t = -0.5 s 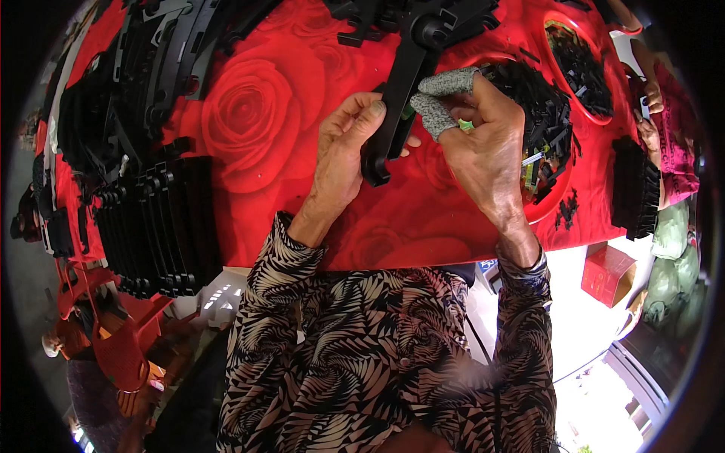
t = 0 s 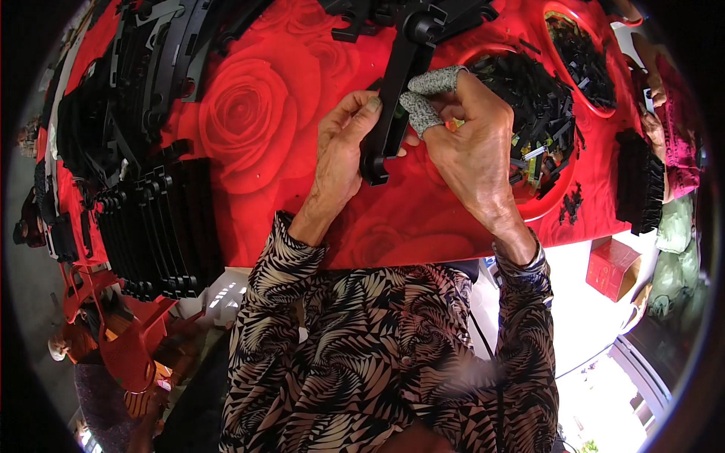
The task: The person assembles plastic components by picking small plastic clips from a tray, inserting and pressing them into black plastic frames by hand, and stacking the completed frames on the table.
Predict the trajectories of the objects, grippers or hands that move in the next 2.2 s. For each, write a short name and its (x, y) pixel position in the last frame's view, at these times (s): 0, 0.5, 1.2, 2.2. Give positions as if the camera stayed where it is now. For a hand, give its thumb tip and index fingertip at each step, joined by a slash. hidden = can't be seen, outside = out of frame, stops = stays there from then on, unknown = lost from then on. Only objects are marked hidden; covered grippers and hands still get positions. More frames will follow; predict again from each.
long black plastic frame: (400, 79) (398, 85) (399, 97) (449, 123)
left hand: (374, 98)/(390, 98) (373, 99)/(391, 102) (375, 109)/(395, 114) (420, 161)/(424, 145)
right hand: (430, 117)/(426, 98) (432, 120)/(423, 93) (428, 135)/(417, 109) (495, 149)/(494, 111)

